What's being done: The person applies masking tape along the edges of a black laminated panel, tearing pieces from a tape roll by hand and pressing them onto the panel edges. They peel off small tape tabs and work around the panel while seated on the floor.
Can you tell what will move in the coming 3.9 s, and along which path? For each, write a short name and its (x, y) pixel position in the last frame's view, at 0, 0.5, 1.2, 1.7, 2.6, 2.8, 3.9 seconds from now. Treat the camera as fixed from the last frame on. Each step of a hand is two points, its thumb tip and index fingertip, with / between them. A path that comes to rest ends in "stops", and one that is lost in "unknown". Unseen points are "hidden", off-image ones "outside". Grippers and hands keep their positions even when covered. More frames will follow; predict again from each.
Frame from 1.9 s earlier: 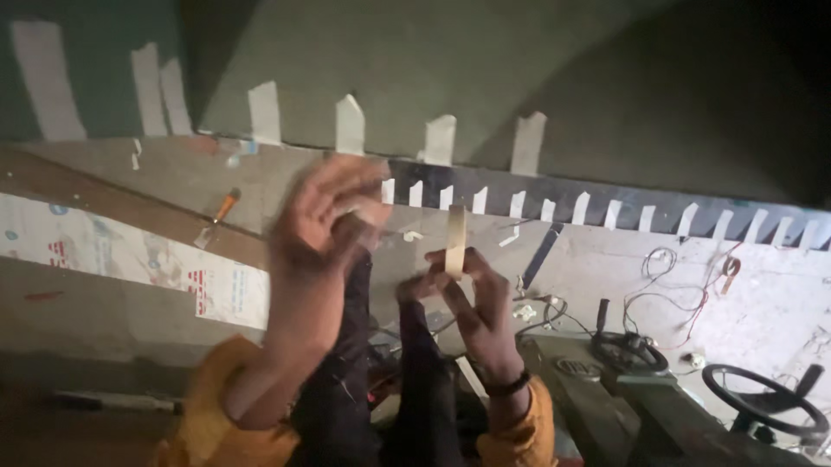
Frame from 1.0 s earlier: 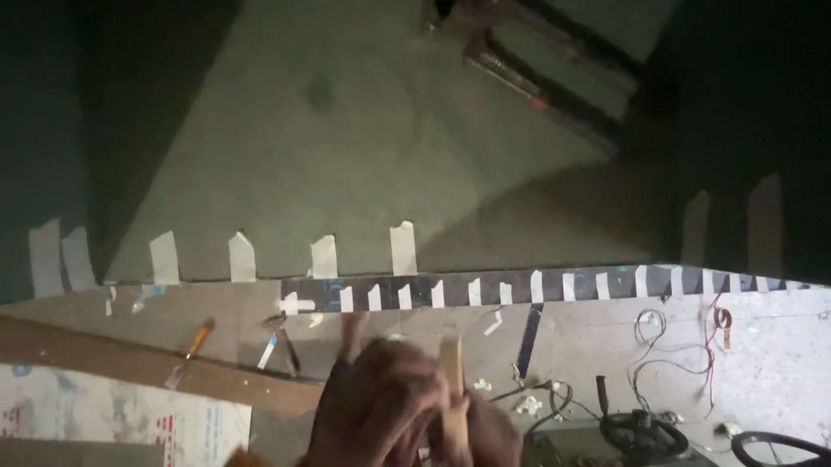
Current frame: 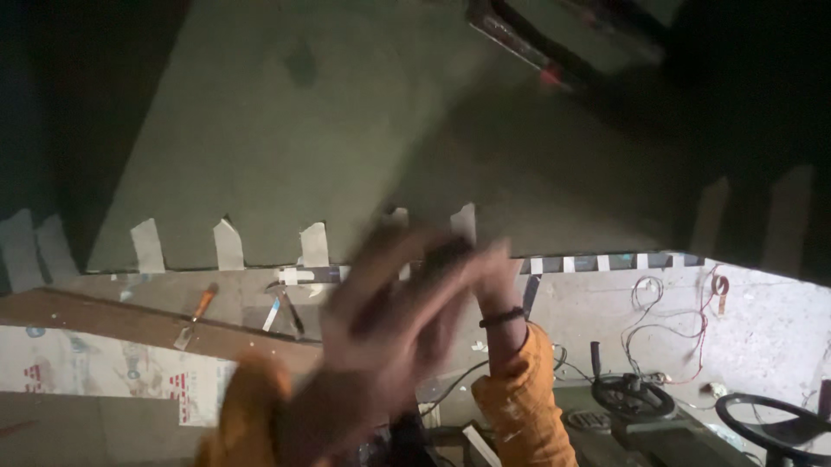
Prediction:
masking tape roll: hidden hidden hidden hidden (536, 410) (510, 413) hidden
left hand: (510, 257)/(508, 214) (438, 271)/(433, 266) (474, 289)/(471, 249) (729, 443)/(731, 262) (407, 287)/(398, 282) (409, 293)/(397, 280) (572, 283)/(561, 279)
right hand: (464, 230)/(478, 210) (481, 228)/(483, 214) (489, 262)/(478, 248) (538, 377)/(520, 399) (528, 399)/(517, 386) (492, 403)/(487, 388) (525, 272)/(497, 273)

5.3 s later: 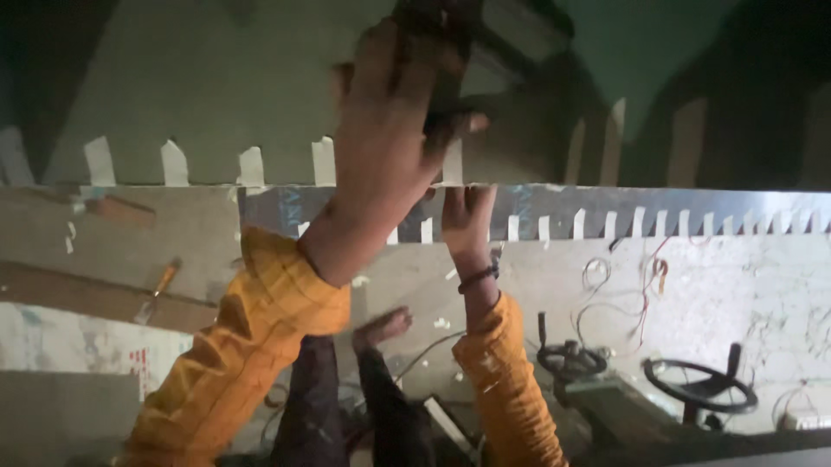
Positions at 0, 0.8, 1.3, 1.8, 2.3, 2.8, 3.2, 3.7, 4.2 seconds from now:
masking tape roll: hidden hidden hidden (476, 255) (492, 252) (492, 304) (479, 227) hidden hidden
left hand: (473, 129)/(450, 63) (428, 226)/(416, 182) (440, 217)/(430, 194) (454, 277)/(459, 256) (486, 293)/(478, 263) (506, 359)/(495, 288) (509, 240)/(506, 231) (485, 157)/(473, 134) (459, 158)/(449, 145)
right hand: (454, 174)/(458, 160) (482, 174)/(483, 157) (475, 175)/(465, 172) (452, 292)/(455, 270) (455, 299)/(455, 285) (481, 324)/(468, 304) (477, 241)/(472, 246) (477, 184)/(451, 190) (444, 171)/(433, 158)

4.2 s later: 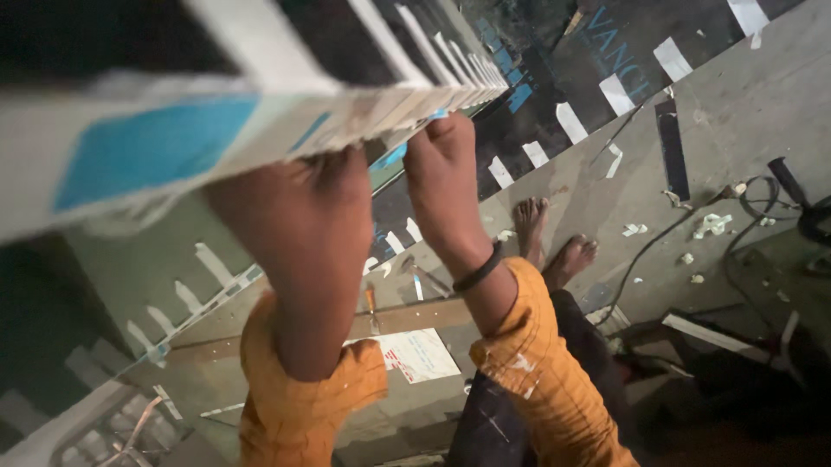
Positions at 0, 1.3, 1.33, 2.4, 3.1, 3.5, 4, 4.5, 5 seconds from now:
masking tape roll: hidden hidden hidden (643, 297) (605, 6) outside outside outside outside
strip of masking tape: hidden hidden hidden hidden (490, 150) (448, 108) (452, 96) (453, 75) (461, 31)
left hand: (348, 126)/(316, 126) (357, 167)/(372, 148) (357, 166)/(371, 146) (596, 317)/(602, 299) (468, 148)/(440, 173) (426, 131)/(416, 155) (415, 121)/(410, 148) (431, 112)/(379, 153) (496, 96)/(440, 165)
right hand: (404, 122)/(379, 120) (419, 120)/(428, 89) (418, 118)/(424, 89) (607, 359)/(603, 316) (540, 119)/(582, 81) (501, 75)/(535, 39) (494, 54)/outside (496, 32)/outside (477, 7)/outside

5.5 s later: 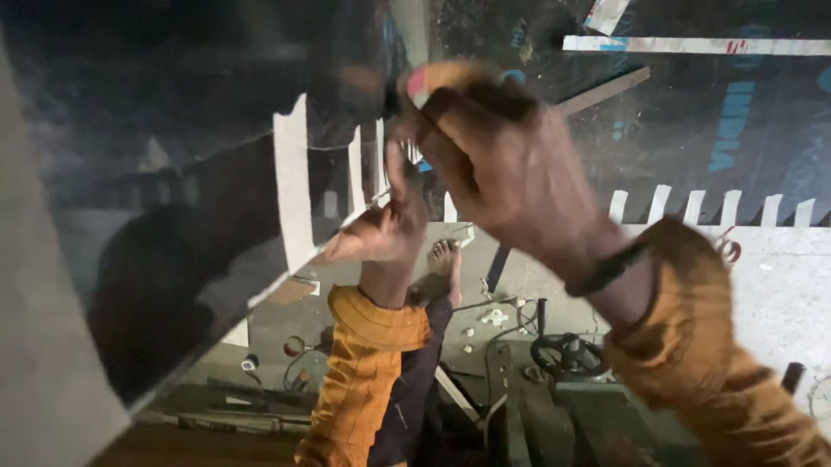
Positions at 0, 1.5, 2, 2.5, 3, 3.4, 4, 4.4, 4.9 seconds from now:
masking tape roll: (448, 82) (458, 248) (378, 321) (178, 278) (102, 180) (58, 202) (14, 195) (53, 110) (83, 119)
strip of masking tape: hidden hidden hidden hidden (365, 161) (355, 168) (360, 202) (275, 226) (222, 345)
left hand: (391, 144)/(298, 184) (348, 190)/(303, 181) (352, 359)/(363, 305) (159, 237)/(179, 220) (120, 130)/(127, 105) (61, 161)/(37, 122) (33, 158)/(7, 118) outside (217, 286)/(249, 251)
right hand: (426, 97)/(437, 119) (469, 261)/(443, 269) (419, 345)/(380, 352) (387, 313)/(370, 296) (390, 136)/(381, 109) (379, 155)/(371, 146) (384, 215)/(377, 215) (291, 274)/(291, 275) (276, 379)/(258, 372)

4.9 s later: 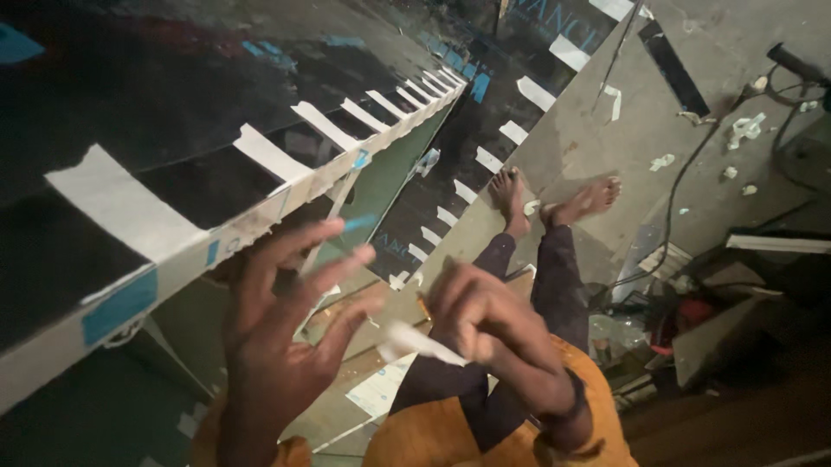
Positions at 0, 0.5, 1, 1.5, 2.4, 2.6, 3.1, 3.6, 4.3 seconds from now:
masking tape roll: (244, 277) (228, 255) stops
strip of masking tape: (418, 345) (424, 284) (383, 217) (352, 191) (367, 211) (369, 221) (350, 191) (344, 201) (340, 209)
left hand: (377, 306)/(359, 260) (428, 308)/(370, 235) (333, 237)/(328, 226) (317, 215)/(286, 215) (387, 266)/(333, 229) (377, 253)/(313, 226) (323, 214)/(294, 213) (325, 213)/(300, 202) (305, 204)/(298, 205)
right hand: (474, 339)/(466, 347) (461, 288)/(447, 265) (421, 208)/(438, 196) (399, 177)/(387, 172) (390, 211)/(411, 210) (397, 218)/(409, 213) (384, 180)/(374, 183) (365, 183)/(354, 169) (352, 186)/(360, 175)

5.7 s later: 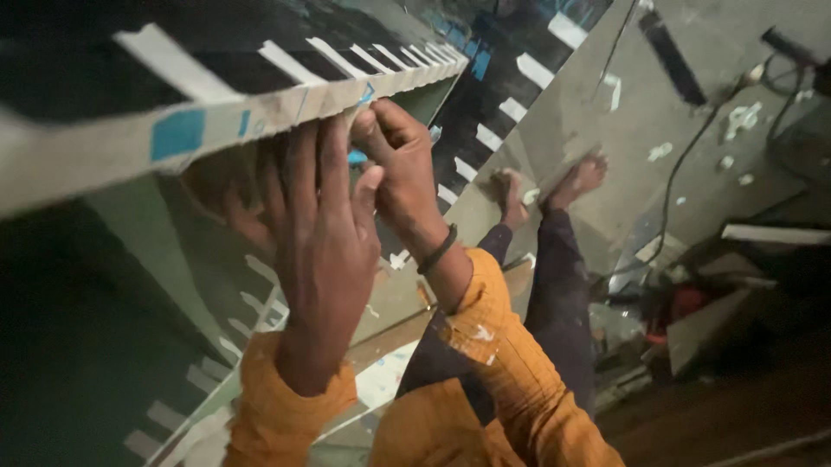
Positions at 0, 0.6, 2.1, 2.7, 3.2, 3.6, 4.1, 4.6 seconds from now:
masking tape roll: hidden (210, 178) outside outside (416, 228) hidden hidden hidden
strip of masking tape: hidden hidden hidden hidden hidden (343, 143) (345, 110) (332, 91)
left hand: (384, 173)/(336, 113) (251, 263)/(231, 246) outside outside (362, 231)/(322, 237) (298, 154)/(261, 174) (281, 116)/(242, 127) (337, 161)/(371, 131)
right hand: (357, 111)/(340, 123) (551, 245)/(547, 225) outside outside (440, 203)/(464, 205) (381, 124)/(394, 142) (386, 91)/(390, 103) (371, 80)/(383, 75)

